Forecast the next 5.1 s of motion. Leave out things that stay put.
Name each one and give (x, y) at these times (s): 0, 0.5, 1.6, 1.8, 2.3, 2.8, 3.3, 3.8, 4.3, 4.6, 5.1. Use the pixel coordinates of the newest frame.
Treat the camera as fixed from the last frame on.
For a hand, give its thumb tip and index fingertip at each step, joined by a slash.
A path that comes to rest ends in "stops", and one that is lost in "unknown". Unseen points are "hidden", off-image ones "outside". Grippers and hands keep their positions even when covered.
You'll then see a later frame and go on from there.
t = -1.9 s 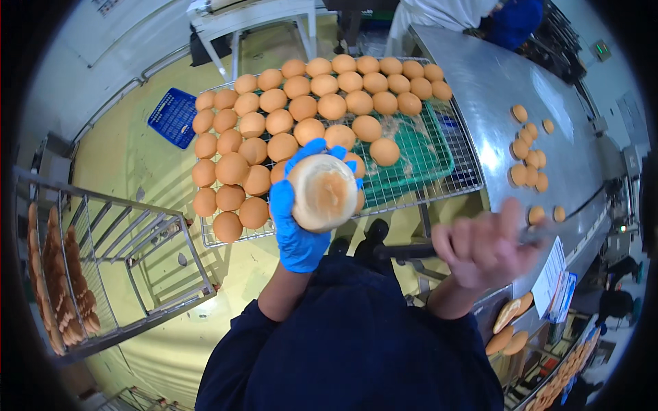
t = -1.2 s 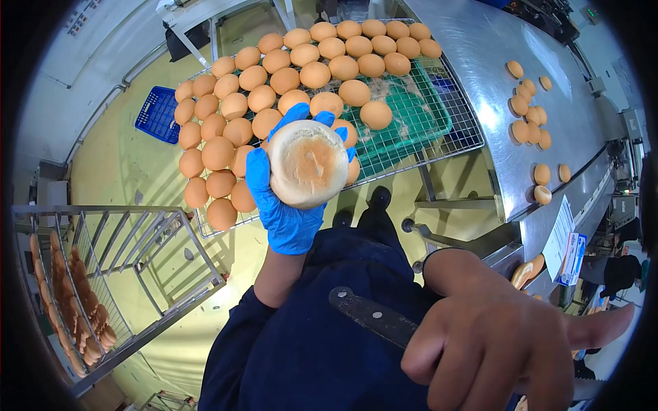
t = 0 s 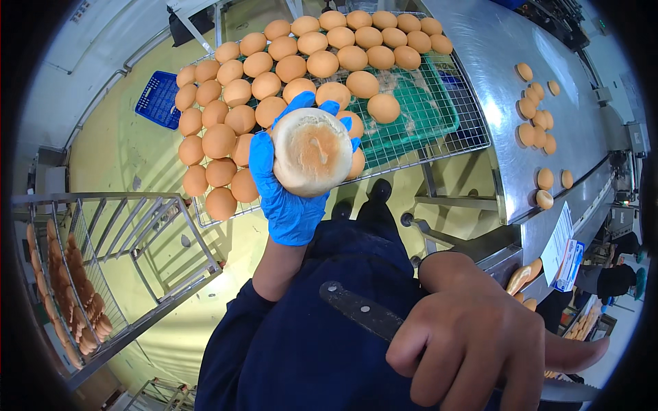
round bun with pale underside: (311, 152) (355, 144) (428, 156) (432, 151) (447, 157) (419, 132) (494, 113) (496, 101) (485, 96) (484, 100) (495, 96)
black-handled serrated knife: (452, 349) (500, 335) (512, 378) (526, 370) (547, 355) (487, 213) (523, 150) (518, 127) (526, 114) (523, 108) (538, 113)
left hand: (249, 140)/(304, 101) (301, 114)/(359, 92) (419, 113)/(444, 118) (422, 108)/(449, 116) (435, 110)/(463, 125) (380, 89)/(430, 98) (505, 125)/(478, 77) (507, 129)/(488, 74) (503, 124)/(487, 71) (499, 130)/(497, 77) (507, 119)/(507, 70)
right hand: (587, 361)/outside (594, 350)/outside outside unknown

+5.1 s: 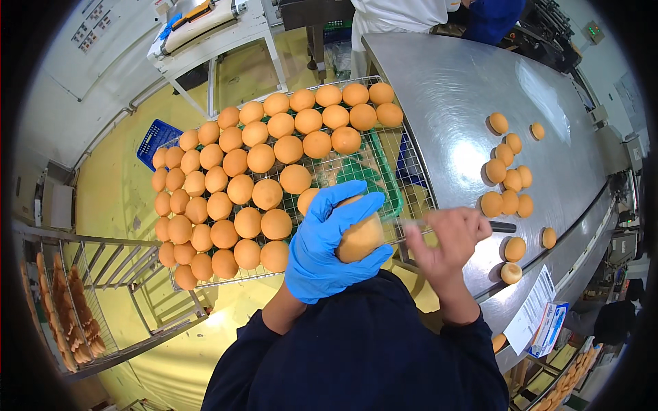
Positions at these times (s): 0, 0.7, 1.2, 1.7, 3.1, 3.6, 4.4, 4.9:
round bun with pale underside: (359, 232) (357, 226) (358, 228) (359, 230) (348, 230) (347, 237) (378, 242) (378, 233)
black-handled serrated knife: (452, 223) (454, 228) (451, 229) (453, 231) (429, 250) (427, 236) (466, 237) (465, 234)
left hand: (384, 249)/(378, 196) (384, 243)/(380, 196) (378, 245)/(385, 205) (377, 248)/(386, 209) (294, 198)/(358, 178) (310, 222)/(357, 190) (340, 197)/(401, 194) (336, 193)/(392, 185)
right hand: (405, 224)/(424, 218) (411, 231)/(430, 226) (412, 236)/(433, 234) (413, 237)/(434, 238) (389, 263)/(408, 253) (383, 240)/(399, 237) (448, 231)/(457, 235) (435, 232)/(449, 231)

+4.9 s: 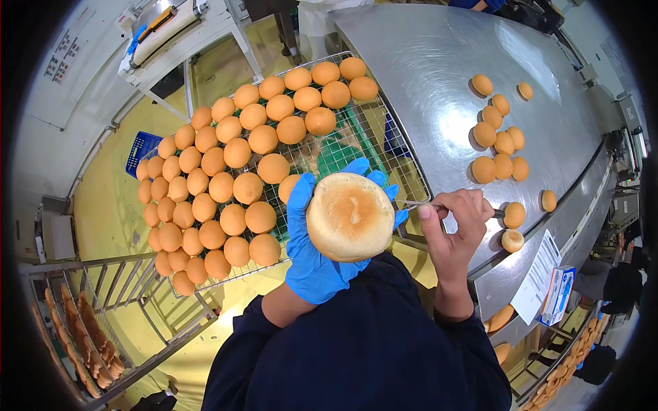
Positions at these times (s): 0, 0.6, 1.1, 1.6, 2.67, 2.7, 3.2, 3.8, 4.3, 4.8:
round bun with pale underside: (350, 217) (339, 217) (341, 225) (349, 225) (387, 208) (384, 207) (386, 221) (372, 227) (408, 219) (525, 158)
black-handled serrated knife: (450, 208) (442, 194) (440, 214) (440, 206) (460, 218) (459, 211) (452, 215) (447, 221) (458, 236) (488, 273)
left hand: (297, 180)/(359, 162) (297, 178)/(362, 169) (320, 204)/(369, 183) (314, 185)/(373, 179) (338, 179)/(381, 176) (337, 177)/(381, 176) (359, 184)/(384, 180) (367, 194)/(380, 182) (375, 189)/(398, 197) (429, 181)/(422, 166)
right hand: (415, 208)/(431, 205) (401, 198)/(419, 195) (395, 219)/(419, 214) (398, 209)/(418, 203) (408, 226)/(427, 221) (408, 225)/(427, 220) (399, 222)/(419, 217) (399, 224)/(418, 222) (438, 217)/(443, 223) (489, 256)/(482, 261)

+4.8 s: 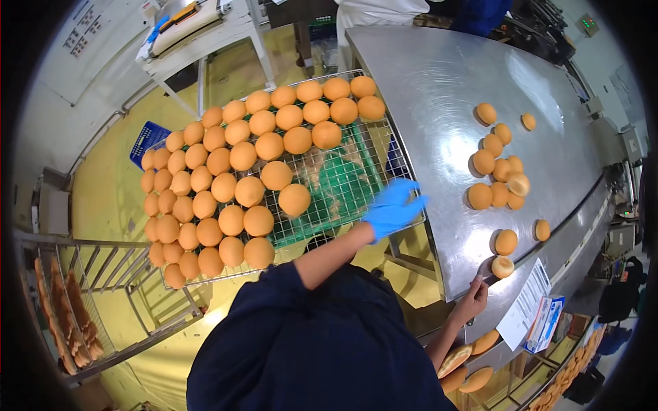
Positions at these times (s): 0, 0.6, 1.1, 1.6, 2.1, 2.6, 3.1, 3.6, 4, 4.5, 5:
round bun with pale underside: (518, 184) (546, 235) stops
black-handled serrated knife: (476, 295) (437, 248) (443, 259) (447, 248) (441, 249) (438, 250) (434, 251) (424, 252) (430, 248) (440, 243) (451, 239)
round golden bun: (294, 199) (339, 216) (394, 235) (388, 235) (380, 228) (386, 226) (382, 229) (381, 231) (380, 230) (375, 230) (373, 231)
left hand: (424, 201)/(419, 187) (349, 212)/(345, 199) (350, 210)/(391, 181) (354, 214)/(382, 176) (347, 208)/(375, 174) (355, 211)/(379, 175) (355, 217)/(378, 179) (352, 215)/(378, 180) (352, 212)/(377, 179) (334, 201)/(376, 180) (341, 187)/(395, 188)
right hand: (478, 278)/(471, 283) (416, 237)/(421, 239) (399, 249)/(420, 251) (395, 247)/(415, 247) (397, 239)/(417, 241) (398, 242)/(416, 245) (396, 246)/(412, 250) (391, 248)/(407, 254) (394, 244)/(410, 249) (407, 230)/(420, 235) (426, 229)/(436, 234)

